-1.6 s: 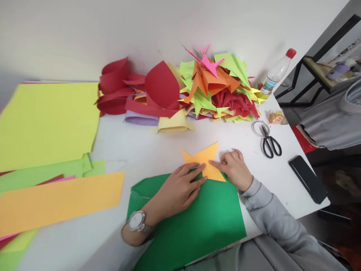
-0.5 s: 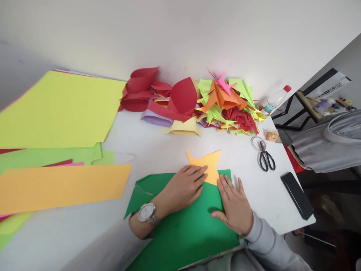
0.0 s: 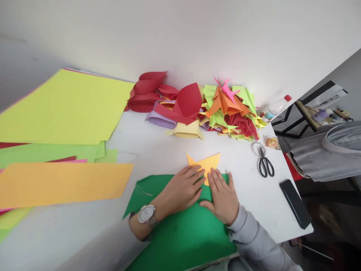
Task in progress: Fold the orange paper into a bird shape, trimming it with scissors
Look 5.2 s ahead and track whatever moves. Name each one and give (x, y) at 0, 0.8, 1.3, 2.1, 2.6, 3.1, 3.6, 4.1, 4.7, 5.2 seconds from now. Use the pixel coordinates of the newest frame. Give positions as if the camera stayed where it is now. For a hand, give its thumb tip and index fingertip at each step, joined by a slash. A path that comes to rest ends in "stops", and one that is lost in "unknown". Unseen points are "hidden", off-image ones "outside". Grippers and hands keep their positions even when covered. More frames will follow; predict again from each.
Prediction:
left hand: (203, 188)/(207, 179) (208, 194)/(212, 185) (210, 196)/(213, 184) (209, 195)/(213, 182) (208, 191)/(212, 181) (207, 191)/(214, 182) (208, 192)/(213, 182) (208, 193)/(213, 183) (205, 193)/(212, 185) (208, 197)/(213, 187)
right hand: (200, 201)/(208, 174) (215, 195)/(217, 172) (223, 181)/(222, 166) (217, 181)/(211, 181) (222, 190)/(217, 180) (221, 185)/(218, 178) (228, 190)/(232, 174) (211, 193)/(213, 176) (218, 197)/(228, 175) (210, 201)/(216, 177)

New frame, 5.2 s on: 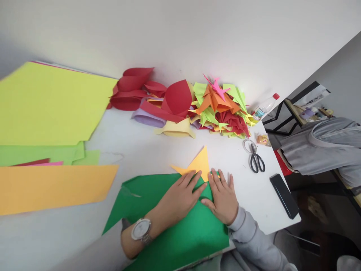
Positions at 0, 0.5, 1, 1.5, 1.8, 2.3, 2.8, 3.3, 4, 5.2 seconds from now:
orange folded paper bird: (200, 166) (199, 164) (199, 181) (199, 183) (198, 182) (199, 181) (199, 180) (200, 176) (199, 178) (198, 179)
left hand: (199, 195)/(205, 184) (186, 172)/(189, 170) (191, 189)/(198, 183) (195, 192)/(196, 183) (197, 192)/(196, 188) (197, 192)/(196, 191) (197, 190)/(195, 190) (193, 190)/(201, 186) (198, 188)/(195, 192) (193, 182)/(199, 180)
right hand: (202, 199)/(207, 175) (209, 178)/(204, 176) (205, 177)/(198, 177) (206, 194)/(200, 189) (205, 195)/(202, 186) (207, 193)/(204, 185) (208, 192)/(203, 184) (205, 189)/(202, 181) (206, 190)/(205, 182) (203, 188)/(197, 180)

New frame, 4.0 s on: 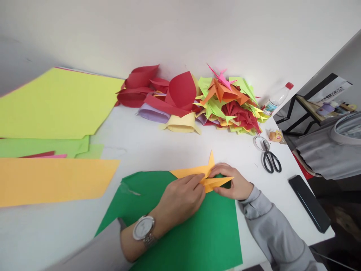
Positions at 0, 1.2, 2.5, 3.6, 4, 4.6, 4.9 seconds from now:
orange folded paper bird: (205, 176) (205, 177) (200, 171) (198, 173) (198, 172) (198, 172) (204, 169)
left hand: (204, 187)/(200, 192) (199, 181)/(206, 178) (190, 187)/(194, 192) (200, 212)/(203, 198) (200, 203)/(198, 197) (188, 203)/(197, 196) (195, 196)/(199, 190)
right hand: (214, 190)/(212, 180) (210, 188)/(203, 178) (209, 177)/(203, 173) (209, 176)/(201, 173) (209, 176)/(199, 172) (209, 176)/(201, 172) (212, 174)/(206, 168)

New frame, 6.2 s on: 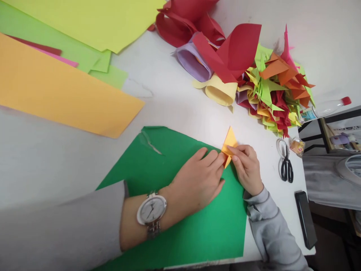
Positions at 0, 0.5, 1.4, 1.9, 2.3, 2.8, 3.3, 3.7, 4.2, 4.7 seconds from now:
orange folded paper bird: (228, 146) (230, 145) (228, 148) (231, 153) (226, 153) (228, 153) (233, 153) (237, 160) (236, 162) (236, 163)
left hand: (226, 178)/(220, 167) (224, 181)/(222, 173) (222, 182)/(224, 165) (212, 165)/(221, 165) (205, 160)/(225, 160) (210, 161)/(231, 161) (221, 167)/(233, 168) (233, 161)/(234, 160) (237, 166)/(233, 163) (237, 167)/(229, 168)
right hand: (234, 157)/(226, 147) (235, 156)/(227, 147) (234, 158)/(228, 153) (228, 174)/(227, 160) (220, 175)/(225, 160) (221, 173)/(227, 156) (234, 165)/(228, 156) (240, 171)/(231, 162) (237, 171)/(231, 165) (239, 174)/(234, 168)

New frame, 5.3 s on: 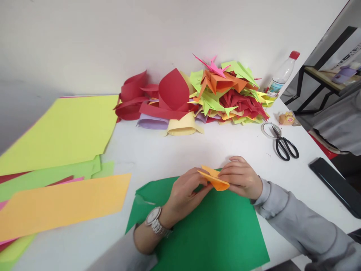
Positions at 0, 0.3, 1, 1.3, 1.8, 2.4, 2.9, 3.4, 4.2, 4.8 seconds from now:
orange folded paper bird: (214, 178) (214, 178) (218, 178) (209, 168) (216, 174) (217, 173) (218, 171) (217, 175) (217, 174) (209, 170)
left hand: (212, 183)/(206, 190) (211, 183)/(205, 191) (225, 190)/(223, 187) (216, 181)/(213, 176) (222, 188)/(222, 182) (221, 181)/(221, 189) (221, 182)/(220, 187) (211, 174)/(216, 185) (218, 180)/(220, 176) (212, 171)/(209, 177)
right hand: (223, 186)/(217, 182) (223, 187)/(217, 182) (229, 180)/(218, 180) (238, 172)/(247, 157) (221, 181)/(218, 168) (220, 178)/(219, 165) (220, 177)/(219, 164) (220, 177)/(217, 168) (221, 177)/(216, 170) (247, 159)/(251, 153)

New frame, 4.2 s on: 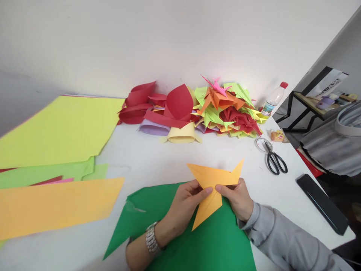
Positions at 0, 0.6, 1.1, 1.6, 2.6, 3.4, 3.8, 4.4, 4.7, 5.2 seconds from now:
orange folded paper bird: (213, 183) (205, 179) (202, 185) (212, 174) (210, 178) stops
left hand: (213, 189)/(215, 186) (208, 180)/(204, 187) (197, 181)/(201, 171) (204, 198)/(210, 192) (201, 210)/(215, 192) (198, 212)/(211, 194) (198, 209)/(211, 198) (196, 208)/(209, 200) (198, 208)/(208, 201) (193, 208)/(205, 204)
right hand: (216, 187)/(212, 180) (241, 171)/(245, 165) (212, 190)/(207, 188) (211, 191)/(212, 189) (213, 191)/(211, 186) (213, 190)/(210, 186) (207, 192)/(208, 186) (212, 188)/(208, 185) (210, 191)/(208, 185) (214, 190)/(208, 187)

